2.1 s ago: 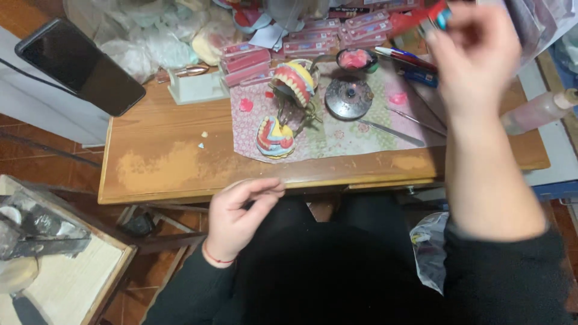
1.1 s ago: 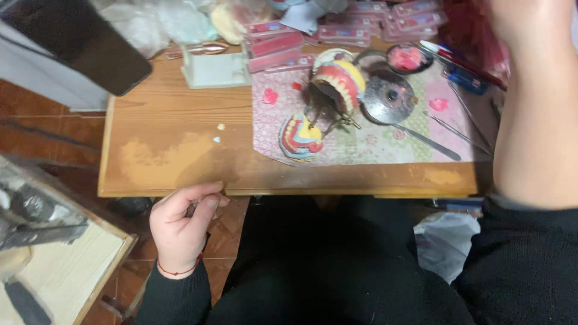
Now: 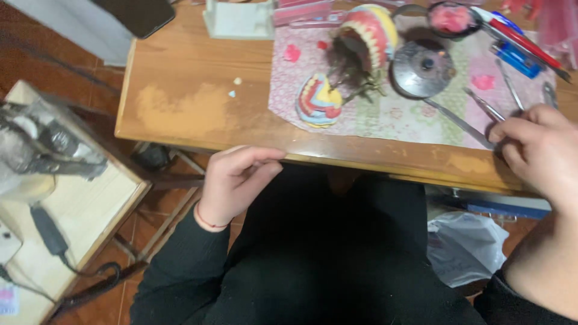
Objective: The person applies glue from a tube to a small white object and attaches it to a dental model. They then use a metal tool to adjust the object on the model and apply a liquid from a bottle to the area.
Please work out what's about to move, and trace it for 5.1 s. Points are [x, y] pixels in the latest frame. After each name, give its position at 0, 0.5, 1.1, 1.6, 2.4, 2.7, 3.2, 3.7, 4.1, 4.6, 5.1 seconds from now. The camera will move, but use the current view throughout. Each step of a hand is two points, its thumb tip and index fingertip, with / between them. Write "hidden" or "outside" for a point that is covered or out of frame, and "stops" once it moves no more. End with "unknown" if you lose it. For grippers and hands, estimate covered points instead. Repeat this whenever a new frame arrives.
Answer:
dental models on hinged articulator: [345, 72] [345, 72] [352, 72] [351, 70] [354, 68] [368, 63] [363, 63] [354, 65] [354, 56] [346, 42] [338, 47]
metal wax carving tool: [492, 112] [495, 160] [516, 79] [505, 78] [509, 79] [548, 57] [546, 45] [528, 48] [516, 60] [406, 125] [384, 139]
left hand: [277, 167]/[279, 154] [287, 167]/[290, 153] [333, 134]/[322, 53] [337, 133]/[323, 55] [340, 137]/[324, 54] [350, 110]/[323, 1] [357, 79]/outside [359, 46]/[369, 10] [347, 23]/outside [322, 7]/outside [318, 8]/outside
right hand: [507, 141]/[496, 135] [500, 158]/[501, 136] [514, 68]/[509, 72] [512, 73]/[491, 72] [516, 75]/[490, 74] [560, 53]/[531, 52] [546, 39]/[515, 45] [553, 50]/[515, 53] [527, 59]/[501, 59] [421, 137]/[407, 126] [393, 142]/[385, 133]

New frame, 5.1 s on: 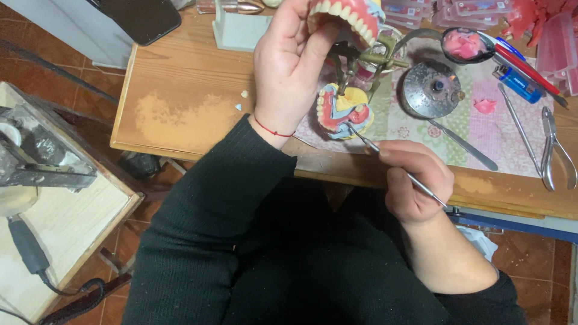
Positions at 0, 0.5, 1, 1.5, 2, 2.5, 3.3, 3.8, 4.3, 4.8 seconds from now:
dental models on hinged articulator: [348, 69] [346, 71] [360, 82] [367, 84] [353, 87] stops
metal wax carving tool: [397, 167] [395, 170] [512, 124] [483, 128] [475, 136] stops
small bluish-white tooth piece: [238, 107] [238, 107] [238, 107] [238, 107] [238, 107] [238, 108] [327, 135] [329, 137] [338, 134] [342, 131]
left hand: [328, 28]/[331, 11] [328, 28]/[330, 16] [363, 48]/[369, 20] [371, 62]/[377, 19] [217, 75]/[215, 78] [239, 109]/[236, 106] [319, 143]/[319, 136] [323, 141]/[321, 136] [326, 148]/[327, 138] [329, 150]/[329, 138]
right hand: [395, 163]/[388, 153] [394, 170]/[386, 160] [484, 162]/[507, 120] [482, 137]/[481, 130] [490, 145]/[499, 150] [450, 158]/[454, 164] [333, 139]/[334, 127] [334, 140]/[337, 129] [345, 138]/[339, 127] [349, 132]/[342, 127]

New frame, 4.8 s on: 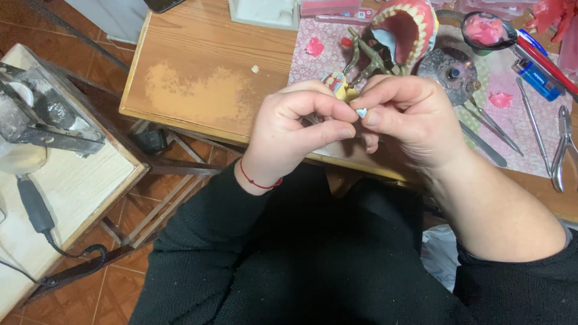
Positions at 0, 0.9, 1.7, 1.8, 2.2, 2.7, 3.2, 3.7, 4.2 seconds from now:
dental models on hinged articulator: [379, 54] [379, 54] [379, 54] [379, 54] [379, 54] [369, 68] [367, 68] [365, 70] [363, 71]
small bluish-white tooth piece: [361, 113] [363, 121] [361, 122] [362, 122] [360, 113] [346, 112] stops
left hand: [348, 130]/[349, 117] [355, 125]/[359, 113] [350, 129]/[357, 119] [351, 127]/[357, 119] [347, 131]/[356, 113] [329, 128]/[327, 80] [332, 125]/[334, 77] stops
right hand: [369, 113]/[362, 108] [365, 125]/[368, 115] [362, 129]/[378, 113] [361, 124]/[375, 113] [367, 113]/[372, 107] [352, 116]/[352, 108] stops

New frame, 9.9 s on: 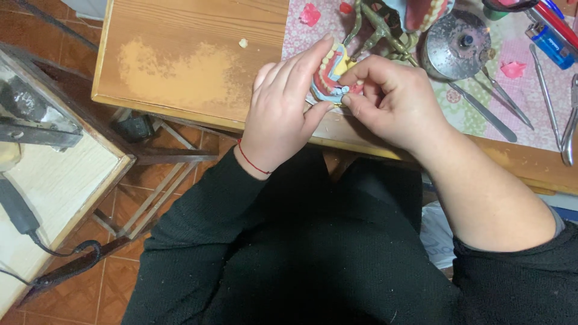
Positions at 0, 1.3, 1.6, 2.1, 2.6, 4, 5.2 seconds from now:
dental models on hinged articulator: [372, 38] [404, 39] [403, 34] [410, 27] [408, 27] [399, 52] [400, 40]
small bluish-white tooth piece: [345, 89] hidden [380, 93] [380, 93] [380, 93] [380, 93] hidden
translucent plastic bottle with nozzle: hidden outside [527, 138] [411, 144] [413, 147] hidden hidden
left hand: [330, 106]/[323, 47] [421, 13]/outside outside outside outside [416, 29]/outside [373, 98]/[367, 85]
right hand: [348, 98]/[349, 84] outside [485, 158]/[539, 137] [386, 170]/[420, 122] [386, 167]/[428, 126] unknown

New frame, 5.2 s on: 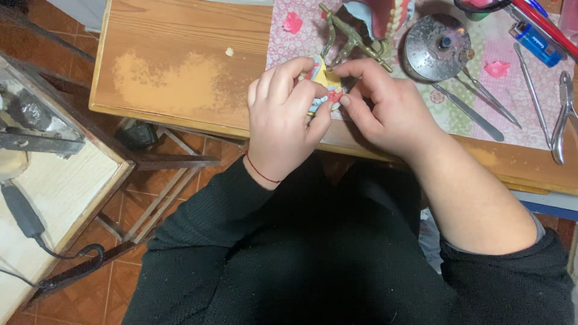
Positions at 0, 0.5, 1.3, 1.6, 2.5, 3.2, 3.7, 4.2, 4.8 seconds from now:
left hand: [328, 104]/[320, 93] [328, 103]/[321, 91] [321, 101]/[321, 88] [326, 113]/[317, 90] [315, 106]/[309, 93] [316, 107]/[308, 94] [317, 110]/[308, 92] stops
right hand: [343, 99]/[341, 72] [343, 101]/[341, 72] [342, 101]/[338, 76] [336, 100]/[337, 86] [331, 101]/[332, 97] [331, 103]/[328, 95] [329, 105]/[335, 98] [328, 106]/[339, 100] [327, 108]/[333, 92]

